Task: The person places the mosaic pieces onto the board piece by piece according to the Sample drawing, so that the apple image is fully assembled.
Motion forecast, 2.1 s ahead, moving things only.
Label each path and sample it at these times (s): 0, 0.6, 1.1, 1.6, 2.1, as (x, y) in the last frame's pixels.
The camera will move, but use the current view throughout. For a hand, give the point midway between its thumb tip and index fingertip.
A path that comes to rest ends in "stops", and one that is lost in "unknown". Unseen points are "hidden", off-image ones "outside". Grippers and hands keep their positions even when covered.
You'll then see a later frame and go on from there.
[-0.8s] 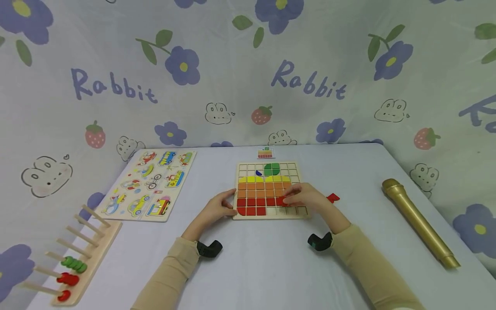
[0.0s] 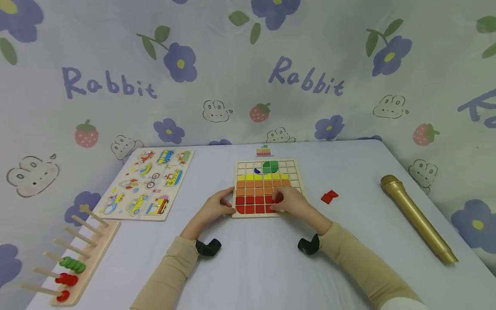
red square mosaic tile: (326, 198) (326, 197) (302, 197) (280, 209) (280, 208)
right hand: (270, 205) (322, 200) (300, 197) (277, 208) unknown

